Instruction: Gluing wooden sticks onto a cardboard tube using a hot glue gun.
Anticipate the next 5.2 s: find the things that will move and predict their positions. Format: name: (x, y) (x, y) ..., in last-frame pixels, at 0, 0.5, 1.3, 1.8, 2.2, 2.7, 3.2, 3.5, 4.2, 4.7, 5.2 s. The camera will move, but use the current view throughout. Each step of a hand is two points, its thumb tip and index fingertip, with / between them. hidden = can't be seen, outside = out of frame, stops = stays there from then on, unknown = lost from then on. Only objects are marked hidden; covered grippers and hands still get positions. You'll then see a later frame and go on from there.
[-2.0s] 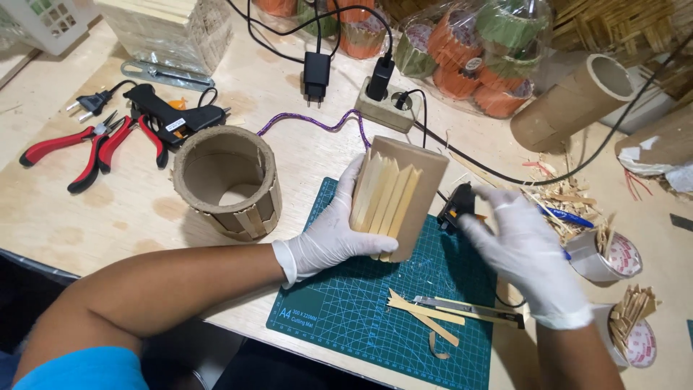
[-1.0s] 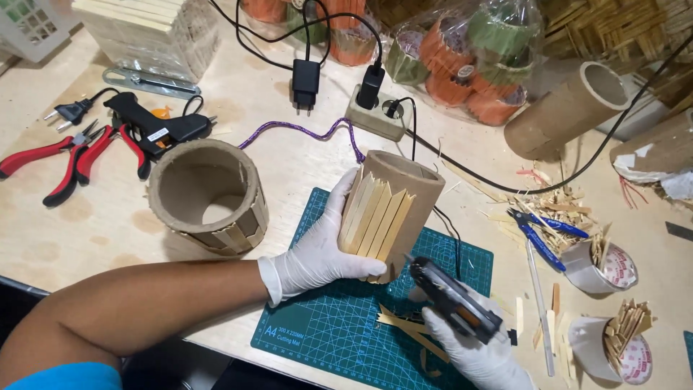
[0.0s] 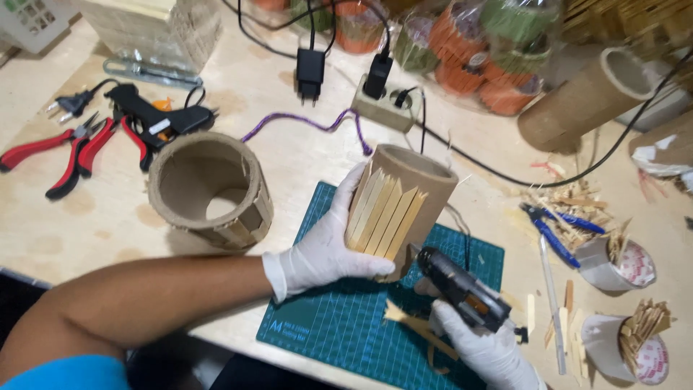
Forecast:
black hot glue gun with orange trigger: (463, 287) (462, 284) (465, 285) (464, 285) (464, 285) (464, 285) (463, 285) (463, 285) (464, 284) (463, 284) (490, 265)
right hand: (435, 301)/(437, 277) (434, 298)/(430, 278) (438, 298)/(423, 279) (436, 300)/(425, 278) (437, 301)/(429, 281) (437, 300)/(426, 280) (436, 302)/(435, 286) (435, 301)/(434, 281) (435, 300)/(433, 285) (433, 301)/(431, 277) (450, 281)/(460, 261)

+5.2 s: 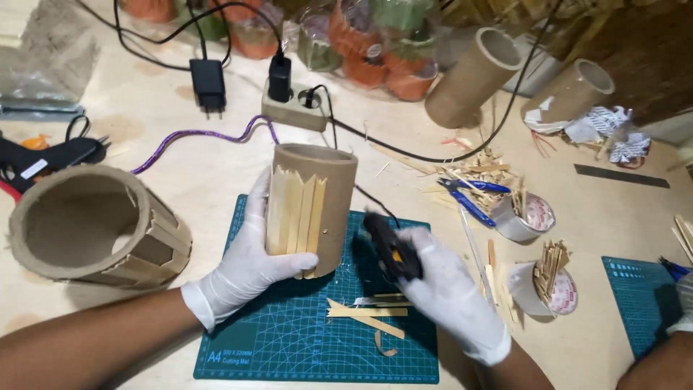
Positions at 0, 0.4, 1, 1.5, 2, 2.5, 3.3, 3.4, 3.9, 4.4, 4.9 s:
black hot glue gun with orange trigger: (392, 248) (387, 220) (359, 250) stops
pale wooden stick with notched end: (368, 312) (368, 312) (368, 312) (355, 306) (364, 226) (340, 229) (334, 231) stops
left hand: (315, 261)/(274, 166) (322, 264)/(274, 168) (317, 259)/(274, 166) (315, 261)/(274, 166) (312, 258)/(274, 163) (312, 259)/(275, 166) (314, 263)/(276, 167) (324, 272)/(280, 170) stops
right hand: (386, 268)/(393, 247) (393, 248)/(395, 213) (361, 306)/(358, 289) (354, 317)/(350, 294) (376, 208)/(394, 174) (351, 212)/(358, 184) (344, 211)/(349, 186) (340, 205)/(352, 179) stops

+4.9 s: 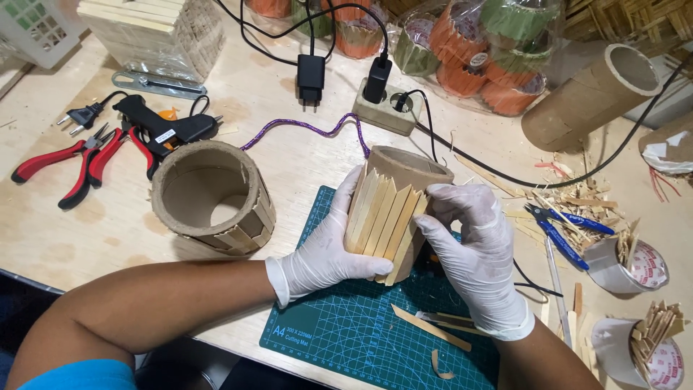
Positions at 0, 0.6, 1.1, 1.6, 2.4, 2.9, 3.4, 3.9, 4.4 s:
left hand: (394, 279)/(366, 168) (396, 279)/(367, 169) (396, 278)/(366, 169) (395, 276)/(367, 169) (388, 265)/(364, 164) stops
right hand: (419, 212)/(438, 185) (420, 212)/(439, 186) (420, 213)/(438, 185) (424, 210)/(442, 183) (400, 268)/(418, 226) (396, 267)/(419, 224) stops

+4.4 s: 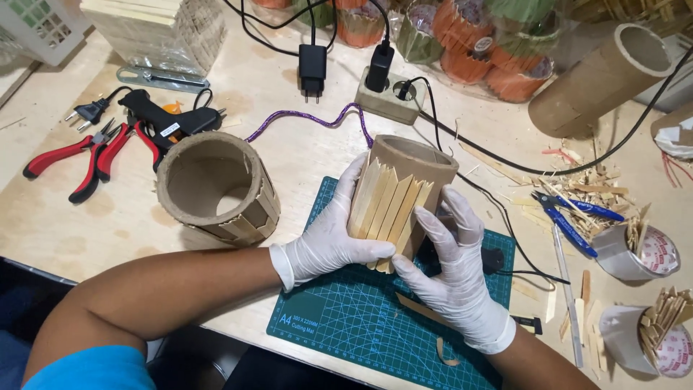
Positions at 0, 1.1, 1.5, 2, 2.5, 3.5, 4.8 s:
left hand: (392, 247)/(370, 150) (392, 247)/(371, 150) (391, 246)/(370, 150) (391, 245)/(367, 150) (391, 245)/(367, 151) (397, 265)/(366, 149) (396, 267)/(369, 150)
right hand: (397, 254)/(421, 211) (396, 257)/(419, 213) (397, 257)/(419, 213) (397, 258)/(418, 211) (394, 259)/(418, 211) (411, 270)/(407, 230) (457, 241)/(468, 202)

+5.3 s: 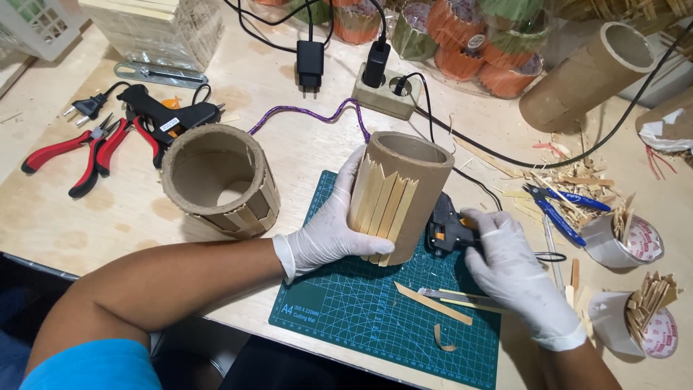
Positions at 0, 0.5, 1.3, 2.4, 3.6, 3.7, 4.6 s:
black hot glue gun with orange trigger: (449, 229) (492, 248) (464, 255) (452, 252) stops
left hand: (396, 256)/(369, 148) (390, 238)/(360, 144) stops
right hand: (473, 254)/(462, 215) (473, 276)/(467, 248) (441, 273)/(427, 263) (430, 277)/(418, 250) (429, 274)/(420, 254) (429, 274)/(420, 257) (427, 276)/(421, 248)

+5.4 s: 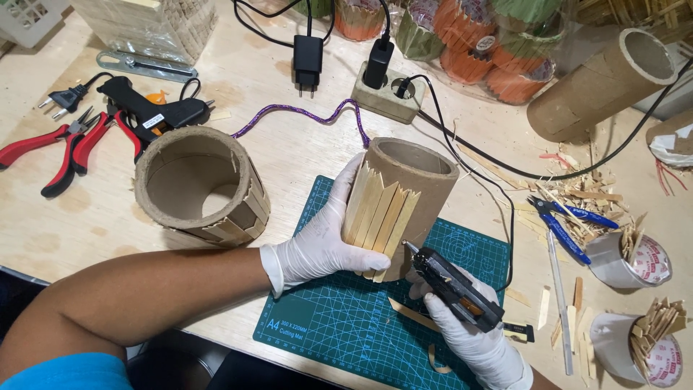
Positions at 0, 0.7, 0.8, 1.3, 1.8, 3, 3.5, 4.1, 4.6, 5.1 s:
black hot glue gun with orange trigger: (457, 288) (468, 303) (492, 284) (439, 249) (439, 249) (439, 249) (439, 249) hidden hidden hidden
tan wooden stick with slanted tip: (419, 319) (419, 319) (419, 319) (419, 319) (419, 323) (421, 229) (412, 233) (407, 228) stops
right hand: (427, 294)/(430, 260) (456, 315)/(472, 303) (484, 304)/(491, 283) (451, 274)/(458, 241) (422, 333)/(430, 338) (431, 230)/(444, 181) (424, 227)/(434, 184) (418, 216)/(424, 180) stops

